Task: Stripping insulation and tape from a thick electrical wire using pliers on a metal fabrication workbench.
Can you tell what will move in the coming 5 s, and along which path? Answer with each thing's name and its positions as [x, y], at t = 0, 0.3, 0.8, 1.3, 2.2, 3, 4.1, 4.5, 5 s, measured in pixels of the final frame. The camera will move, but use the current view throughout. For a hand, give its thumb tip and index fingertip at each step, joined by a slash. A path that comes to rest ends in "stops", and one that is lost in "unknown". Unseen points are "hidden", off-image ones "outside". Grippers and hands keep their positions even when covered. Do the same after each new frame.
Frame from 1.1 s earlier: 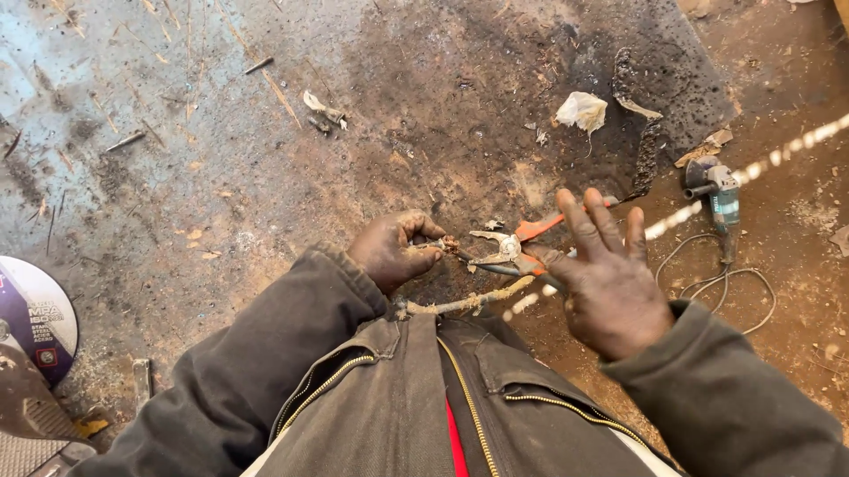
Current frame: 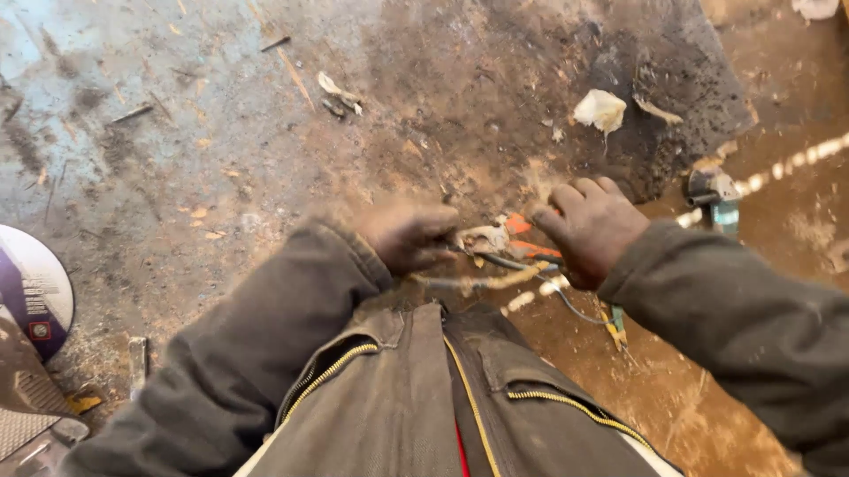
orange-handled pliers: [512, 238] [512, 233] [594, 232] [502, 265] [483, 253] [474, 263] [557, 134] [556, 111] [556, 111]
thick grey taped electrical wire: [501, 281] [506, 279] [503, 279] [570, 267] [564, 264] [529, 264] [510, 276] [500, 293] [578, 300]
left hand: [448, 256]/[457, 230] [444, 243]/[446, 233] [436, 237]/[443, 212] [455, 199]/[465, 186] [471, 197]/[476, 193] [465, 201]/[469, 200] [478, 212]/[481, 211] [503, 240]/[493, 228] [538, 229]/[536, 217]
right hand: [549, 232]/[540, 219] [559, 227]/[526, 210] [599, 275]/[579, 208] [535, 291]/[483, 263] [507, 266]/[470, 239] [481, 302]/[455, 251] [522, 180]/[542, 145] [502, 258]/[504, 272] [575, 316]/[567, 243]

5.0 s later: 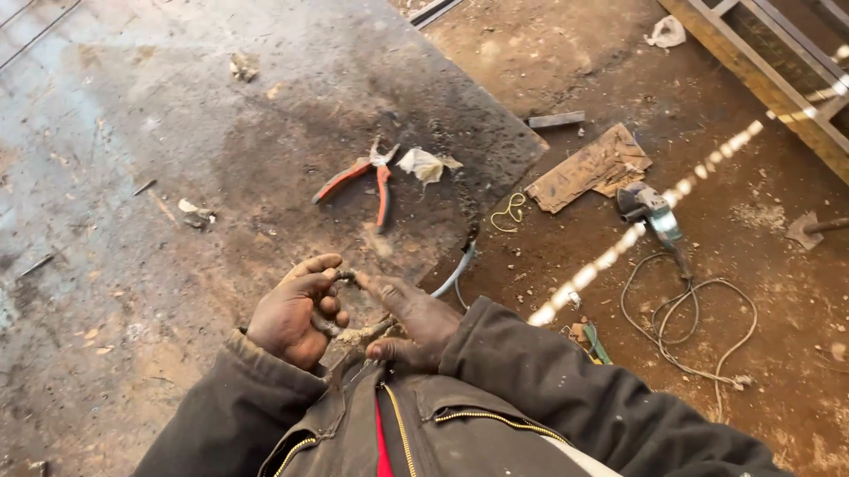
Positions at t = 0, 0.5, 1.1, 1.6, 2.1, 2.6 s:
thick grey taped electrical wire: [382, 325] [441, 329] [398, 325] [539, 295] [641, 214] [641, 144]
left hand: [335, 273]/[338, 263] [399, 368]/[436, 360] [376, 358]/[377, 352] [516, 318]/[514, 312] [640, 242]/[641, 242] [526, 168]/[514, 175]
right hand: [358, 338]/[354, 278] [468, 330]/[450, 324] [384, 353]/[386, 320] [554, 301]/[542, 305] [678, 175]/[616, 195] [660, 120]/[635, 130]

